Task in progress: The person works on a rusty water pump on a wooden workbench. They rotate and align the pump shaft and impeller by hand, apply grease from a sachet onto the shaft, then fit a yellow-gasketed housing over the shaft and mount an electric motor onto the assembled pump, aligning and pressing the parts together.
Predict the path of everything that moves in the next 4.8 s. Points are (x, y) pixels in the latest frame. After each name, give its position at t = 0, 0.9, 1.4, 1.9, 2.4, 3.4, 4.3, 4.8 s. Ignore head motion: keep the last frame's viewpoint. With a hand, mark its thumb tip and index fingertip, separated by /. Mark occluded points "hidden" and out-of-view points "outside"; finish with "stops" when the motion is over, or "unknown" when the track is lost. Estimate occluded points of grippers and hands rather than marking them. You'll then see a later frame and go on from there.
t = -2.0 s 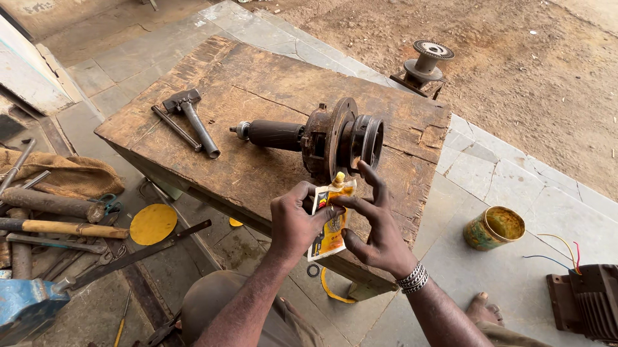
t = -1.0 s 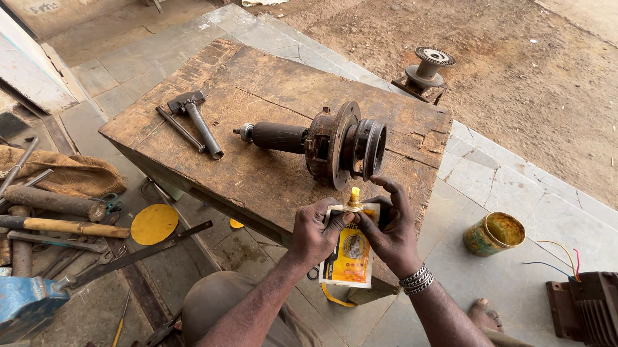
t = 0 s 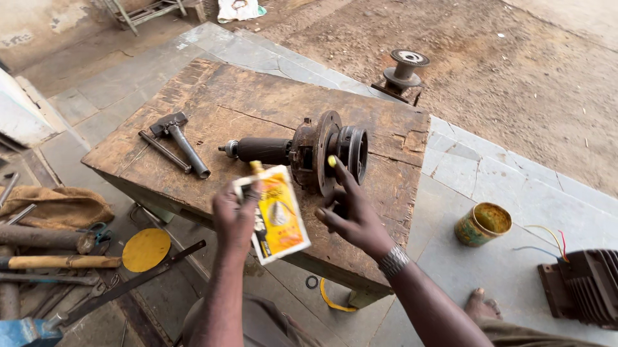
yellow and white grease sachet: (273, 214) (218, 207) (226, 208) (225, 208) (230, 209) (230, 208) (210, 209) (215, 210)
left hand: (258, 183)/(258, 193) (191, 183)/(194, 189) (200, 181)/(203, 184) (203, 180)/(204, 188) (207, 181)/(209, 187) (206, 180)/(208, 186) (181, 184)/(186, 184) (186, 183)/(191, 181)
right hand: (320, 214)/(337, 161) (305, 225)/(337, 174) (304, 226)/(338, 177) (315, 203)/(317, 161) (312, 220)/(330, 180) (304, 219)/(330, 186) (319, 209)/(333, 161) (311, 151)/(334, 123)

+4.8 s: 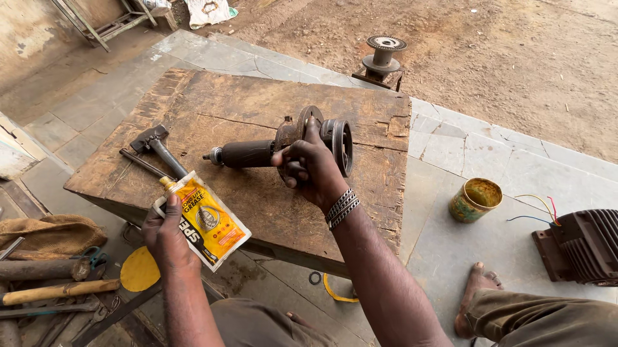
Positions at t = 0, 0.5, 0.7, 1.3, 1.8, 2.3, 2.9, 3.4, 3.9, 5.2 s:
yellow and white grease sachet: (205, 220) (207, 220) (206, 219) (212, 219) (215, 219) (205, 220) (207, 217) (229, 219) (234, 221) (318, 231)
left hand: (171, 197)/(177, 194) (173, 197)/(180, 195) (173, 196)/(179, 195) (180, 196)/(186, 194) (187, 195)/(191, 195) (176, 196)/(180, 194) (178, 195)/(182, 190) (205, 194)/(210, 194) (211, 193)/(214, 191) (316, 222)/(309, 221)
right hand: (293, 149)/(314, 118) (319, 151)/(328, 119) (306, 139)/(338, 83) (255, 153)/(305, 102) (274, 233)/(312, 187) (267, 215)/(313, 171) (269, 205)/(311, 168) (288, 195)/(322, 177) (289, 214)/(328, 178) (339, 242)/(332, 199)

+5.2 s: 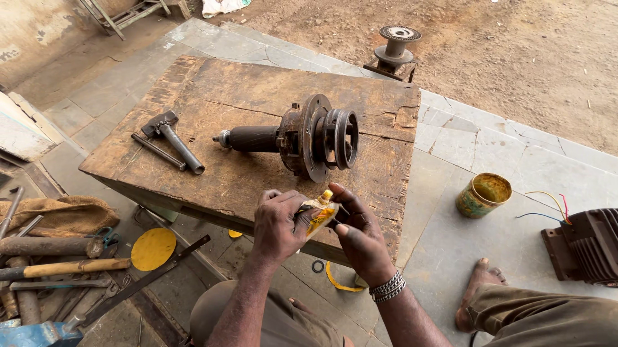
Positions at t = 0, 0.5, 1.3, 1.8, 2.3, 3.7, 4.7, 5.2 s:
yellow and white grease sachet: (319, 216) (334, 236) (309, 230) (287, 219) (292, 219) (295, 218) (289, 247) (335, 180)
left hand: (317, 208)/(310, 207) (336, 211)/(328, 214) (306, 198)/(307, 212) (274, 194)/(279, 205) (275, 193)/(274, 209) (279, 192)/(276, 201) (264, 218)/(263, 216) (323, 161)/(325, 173)
right hand: (338, 227)/(333, 185) (339, 219)/(354, 184) (367, 167)/(375, 143) (353, 104)/(322, 86) (345, 111)/(335, 103) (345, 114)/(334, 110) (359, 122)/(334, 98) (390, 147)/(378, 96)

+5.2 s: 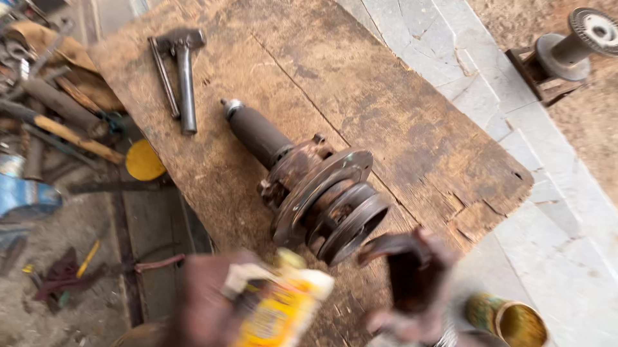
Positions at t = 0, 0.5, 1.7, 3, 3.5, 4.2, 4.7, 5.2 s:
yellow and white grease sachet: (275, 308) (379, 277) (350, 300) (194, 71) (202, 84) stops
rusty pump shaft and impeller assembly: (309, 186) (309, 186) (309, 186) (309, 186) (306, 189) (265, 205) (258, 209) (257, 212)
left hand: (272, 281)/(272, 286) (354, 328)/(353, 306) (325, 304)/(302, 305) (220, 58)/(184, 22) (297, 122)/(319, 121) (240, 188)/(246, 186) (220, 200)/(228, 197) (218, 201)/(230, 196)
right hand: (375, 325)/(423, 233) (360, 304)/(426, 216) (335, 298)/(351, 247) (467, 278)/(495, 234) (413, 252)/(439, 200) (391, 265)/(393, 214) (319, 202)/(273, 234) (351, 200)/(313, 211)

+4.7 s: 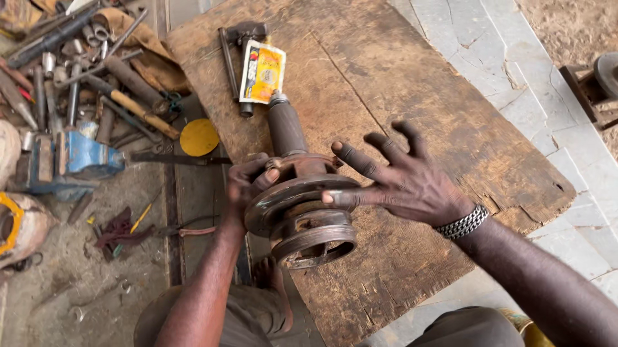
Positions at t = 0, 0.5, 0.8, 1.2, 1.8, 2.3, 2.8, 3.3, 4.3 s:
left hand: (274, 173)/(279, 172) (273, 173)/(282, 171) (274, 172)/(282, 172) (274, 170)/(284, 167) (275, 169)/(285, 163) (275, 170)/(286, 163) (273, 170)/(283, 162) (268, 176)/(276, 173) (259, 173)/(283, 176)
right hand: (361, 185)/(324, 203) (389, 190)/(355, 193) (377, 175)/(333, 188) (372, 205)/(341, 190) (369, 214)/(355, 191) (341, 199)/(300, 183) (354, 202)/(320, 180) (355, 245)/(336, 210) (325, 226)/(327, 179)

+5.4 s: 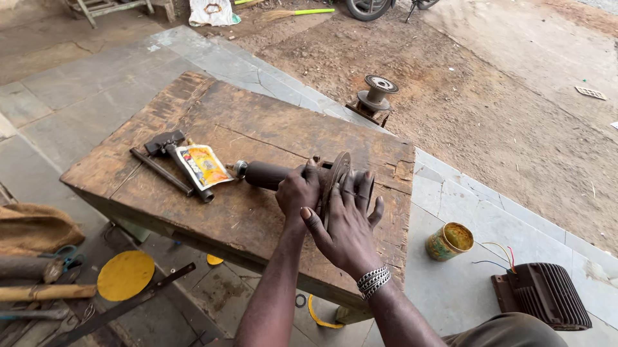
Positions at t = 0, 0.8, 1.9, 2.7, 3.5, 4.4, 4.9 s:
rusty pump shaft and impeller assembly: (320, 185) (323, 185) (321, 180) (326, 184) (329, 195) stops
left hand: (312, 160)/(309, 169) (315, 159)/(314, 169) (311, 151)/(303, 168) (316, 179)/(303, 182) (298, 215)/(301, 219) outside outside
right hand: (302, 209)/(340, 173) (314, 248)/(341, 208) (289, 266)/(329, 221) (363, 257)/(387, 223) (384, 256)/(384, 219) (411, 244)/(417, 205) (428, 263)/(417, 220)

